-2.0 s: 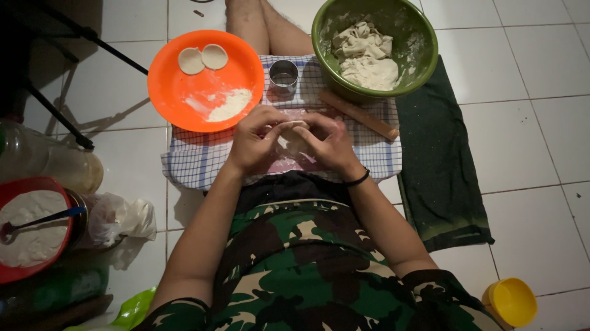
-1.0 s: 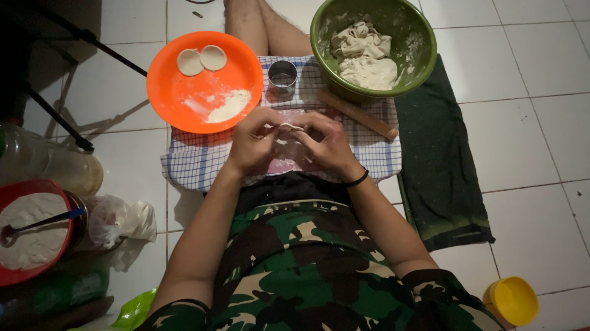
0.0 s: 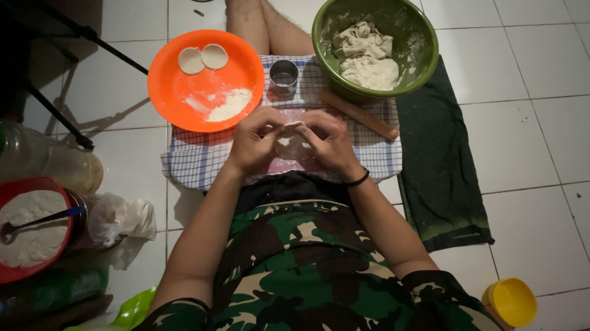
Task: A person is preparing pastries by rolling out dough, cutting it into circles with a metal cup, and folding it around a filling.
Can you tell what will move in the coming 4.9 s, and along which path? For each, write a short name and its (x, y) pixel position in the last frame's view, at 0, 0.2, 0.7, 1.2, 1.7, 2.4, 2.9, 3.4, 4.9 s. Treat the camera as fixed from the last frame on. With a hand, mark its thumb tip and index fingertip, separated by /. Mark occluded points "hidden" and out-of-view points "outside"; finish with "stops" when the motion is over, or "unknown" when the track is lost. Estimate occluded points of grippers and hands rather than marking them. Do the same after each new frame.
small flat dough piece: (291, 129) (291, 123) (291, 127) (297, 123) (291, 130) (289, 115) (291, 130) (290, 122) (291, 129)
left hand: (287, 126)/(287, 125) (289, 124)/(289, 118) (288, 123)/(290, 115) (287, 126)/(286, 110) (281, 119)/(284, 113) (285, 121)/(285, 108) (288, 124)/(288, 121) (287, 122)/(288, 113) (291, 126)/(291, 123)
right hand: (296, 128)/(298, 128) (298, 125)/(297, 125) (291, 135)/(294, 119) (302, 121)/(301, 123) (295, 130)/(292, 113) (300, 120)/(298, 110) (296, 131)/(301, 127) (297, 124)/(297, 111) (293, 133)/(297, 124)

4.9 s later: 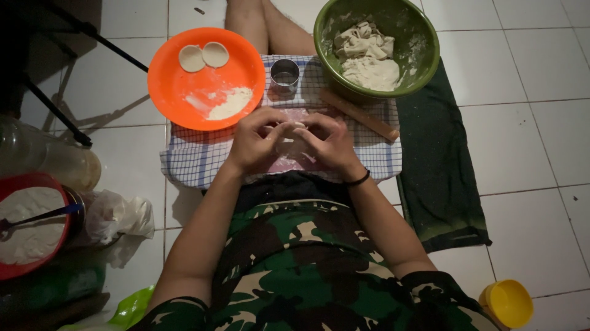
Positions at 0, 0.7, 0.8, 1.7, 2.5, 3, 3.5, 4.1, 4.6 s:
left hand: (292, 125)/(292, 122) (290, 127)/(290, 120) (289, 128)/(287, 120) (285, 124)/(287, 118) (289, 131)/(289, 120) (286, 121)/(288, 115) (287, 123)/(289, 112) (283, 121)/(284, 111) (295, 132)/(289, 110)

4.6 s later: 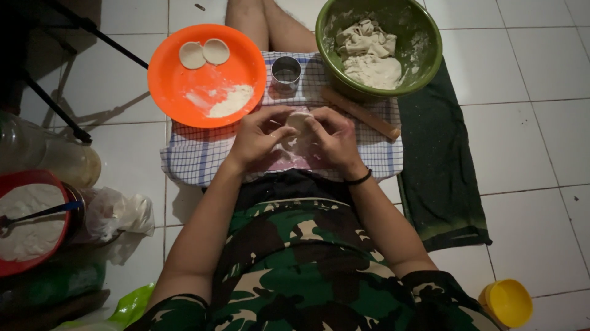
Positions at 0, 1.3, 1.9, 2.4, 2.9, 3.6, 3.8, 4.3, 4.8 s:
small flat dough piece: (299, 123) (288, 137) (283, 113) (292, 137) (290, 137) (290, 140) (289, 141) (285, 141) (280, 142)
left hand: (297, 128)/(292, 106) (269, 105)/(275, 107) (266, 104)/(272, 108) (274, 108)/(277, 105) (285, 115)/(284, 108) (299, 139)/(297, 135) (292, 137)/(283, 106) (291, 137)/(291, 127) (270, 126)/(269, 120)
right hand: (304, 122)/(303, 120) (288, 145)/(290, 125) (292, 118)/(290, 113) (295, 140)/(298, 124) (289, 127)/(291, 122) (301, 109)/(298, 96) (251, 105)/(246, 92) (240, 101)/(239, 95) (246, 93)/(244, 91)

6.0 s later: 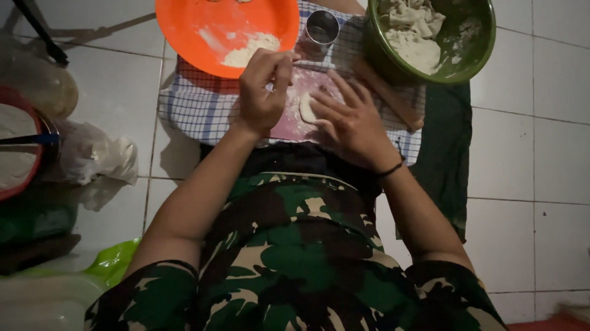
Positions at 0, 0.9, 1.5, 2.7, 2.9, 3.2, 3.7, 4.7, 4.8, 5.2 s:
small flat dough piece: (311, 107) (319, 89) (311, 106) (314, 106) (314, 106) (314, 106) (312, 107) (320, 111) stops
wooden rolling pin: (389, 95) (389, 95) (389, 95) (389, 95) (389, 95) (389, 95) (389, 95) (383, 92) (381, 93) (329, 117)
left hand: (290, 62)/(298, 60) (290, 64)/(298, 67) (290, 63)/(297, 68) (308, 96)/(309, 90) (295, 92)/(310, 76) (301, 70)/(310, 52) (302, 68)/(308, 48) (319, 108)/(322, 94) (321, 99)/(326, 83) (308, 114)/(313, 104)
right hand: (317, 121)/(311, 102) (327, 102)/(326, 96) (316, 129)/(311, 119) (266, 33)/(267, 27) (308, 65)/(311, 57) (318, 97)/(327, 90) (324, 111)/(312, 93) (394, 120)/(398, 97) (393, 123)/(398, 105) (338, 133)/(337, 114)

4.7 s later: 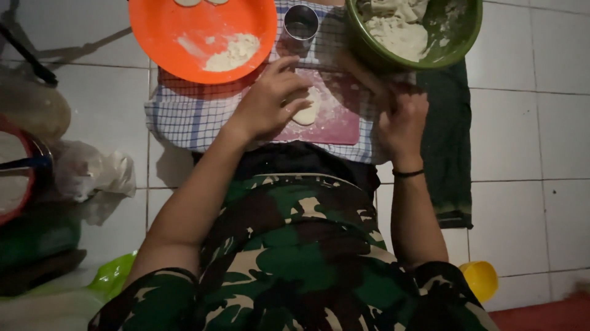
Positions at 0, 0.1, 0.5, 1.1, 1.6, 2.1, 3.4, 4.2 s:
wooden rolling pin: (371, 81) (368, 82) (322, 110) (324, 109) (323, 98) (329, 89) (328, 105) (330, 117)
left hand: (308, 103)/(310, 88) (308, 94)/(311, 78) (295, 111)/(299, 100) (295, 106)/(296, 100) (297, 89)/(299, 85) (307, 67)/(299, 65) (309, 110)/(298, 96) (287, 127)/(285, 127)
right hand: (387, 108)/(388, 85) (385, 111)/(389, 93) (327, 127)/(325, 108) (317, 124)/(324, 113) (327, 110)/(328, 101) (335, 90)/(338, 90) (318, 119)/(316, 99) (318, 130)/(322, 125)

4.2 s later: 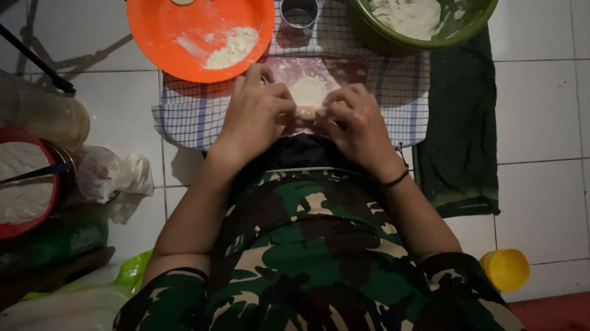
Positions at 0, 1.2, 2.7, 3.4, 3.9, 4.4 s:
small flat dough piece: (309, 94) (329, 96) (302, 98) stops
wooden rolling pin: (306, 113) (363, 69) (302, 99) (301, 82) (300, 100) (299, 101)
left hand: (289, 120)/(287, 120) (328, 90)/(326, 88) (295, 99)/(291, 92) (293, 69)/(287, 67) (289, 101)/(285, 93) (284, 101)/(291, 84)
right hand: (321, 120)/(324, 115) (364, 90)/(379, 71) (315, 104)/(313, 95) (317, 83)/(314, 79) (317, 107)/(314, 97) (315, 117)/(301, 82)

